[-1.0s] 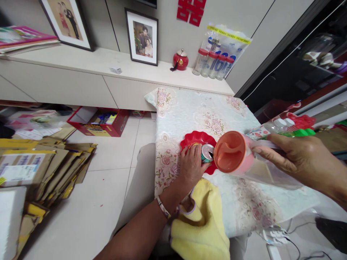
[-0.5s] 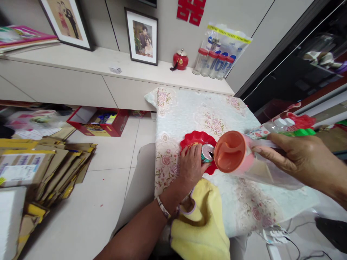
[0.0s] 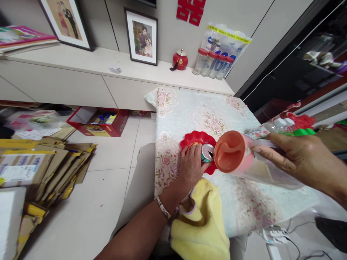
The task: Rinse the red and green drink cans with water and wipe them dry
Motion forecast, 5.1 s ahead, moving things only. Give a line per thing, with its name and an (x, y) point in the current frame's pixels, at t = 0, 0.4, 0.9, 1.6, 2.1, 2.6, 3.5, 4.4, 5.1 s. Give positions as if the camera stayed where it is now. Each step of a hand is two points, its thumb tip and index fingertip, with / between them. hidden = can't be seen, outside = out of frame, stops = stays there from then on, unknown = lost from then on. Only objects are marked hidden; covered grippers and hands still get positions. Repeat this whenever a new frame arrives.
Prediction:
right hand: (257, 150)/(278, 155) (257, 151)/(278, 155) (258, 150)/(277, 154) (257, 150)/(275, 153) (256, 151)/(268, 153) (255, 150)/(269, 153) (254, 148)/(263, 151) (254, 146)/(272, 152) (253, 147)/(268, 151)

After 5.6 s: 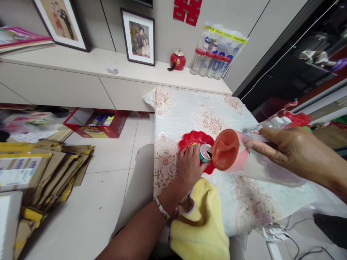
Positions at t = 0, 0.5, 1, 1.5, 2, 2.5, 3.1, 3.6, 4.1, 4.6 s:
right hand: (248, 146)/(260, 148) (247, 146)/(260, 148) (249, 144)/(263, 149) (245, 144)/(266, 147) (244, 143)/(266, 147) (243, 142)/(264, 146) (244, 139)/(257, 145) (237, 138)/(262, 143) (233, 136)/(256, 142) (231, 136)/(254, 142)

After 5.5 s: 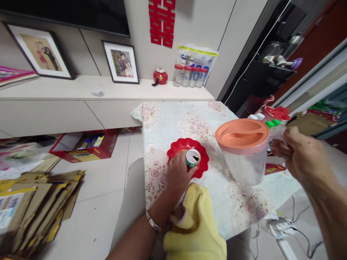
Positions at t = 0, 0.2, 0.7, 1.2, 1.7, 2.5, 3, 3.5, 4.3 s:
green drink can: (191, 161) (191, 161) (190, 160) (191, 161) (193, 165) (206, 190) (208, 193) (206, 192) (205, 191)
yellow cloth: (196, 227) (196, 227) (196, 227) (196, 227) (211, 225) (222, 238) (234, 239) (223, 234) (221, 239)
left hand: (194, 166)/(188, 151) (192, 167)/(188, 152) (192, 168)/(187, 148) (194, 167)/(193, 152) (198, 172)/(195, 154) (215, 194)/(209, 179) (218, 199)/(209, 182) (211, 198)/(206, 177) (210, 200)/(207, 179)
right hand: (283, 129)/(292, 150) (286, 142)/(291, 159) (278, 151)/(273, 161) (232, 202)/(229, 194) (217, 210)/(209, 198) (220, 178)/(215, 180) (227, 187)/(223, 191) (223, 192)/(218, 188) (223, 200)/(217, 194)

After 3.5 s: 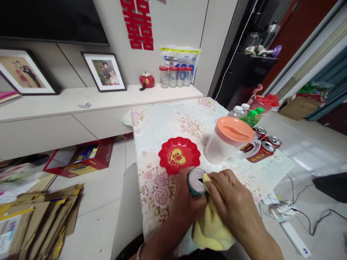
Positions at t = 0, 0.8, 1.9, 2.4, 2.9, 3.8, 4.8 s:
green drink can: (196, 186) (195, 185) (201, 195) (195, 192) (196, 192) (193, 193) (194, 195)
yellow cloth: (211, 222) (207, 227) (213, 225) (210, 228) (209, 227) (207, 236) (208, 232)
left hand: (202, 191)/(195, 172) (200, 193)/(196, 173) (205, 200)/(200, 180) (201, 197)/(193, 177) (197, 202)/(191, 176) (193, 198)/(188, 176) (193, 205)/(194, 181)
right hand: (208, 183)/(205, 180) (207, 191)/(201, 186) (217, 182)/(212, 182) (209, 188)/(205, 190) (210, 193)/(202, 179) (209, 195)/(201, 186) (210, 192)/(200, 184)

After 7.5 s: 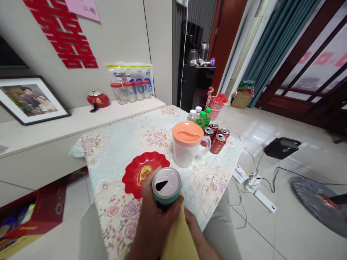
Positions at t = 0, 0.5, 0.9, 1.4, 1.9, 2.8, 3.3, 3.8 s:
green drink can: (166, 189) (171, 195) (168, 195) (174, 196) (181, 200) (181, 201) (178, 197) (171, 202)
yellow cloth: hidden hidden (189, 241) (191, 235) (199, 232) (201, 233) (193, 236) (188, 240)
left hand: (177, 192)/(160, 171) (180, 200)/(165, 173) (177, 201)/(163, 179) (184, 199)/(169, 177) (188, 206)/(176, 180) (188, 208)/(173, 181) (190, 204)/(169, 179) (181, 201)/(170, 184)

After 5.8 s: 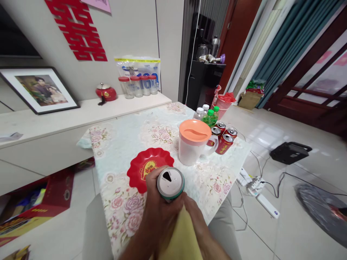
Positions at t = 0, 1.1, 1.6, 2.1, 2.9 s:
green drink can: (171, 187) (208, 183) (230, 161) (228, 157) (226, 156)
left hand: (179, 189)/(166, 169) (213, 192)/(198, 167) unknown

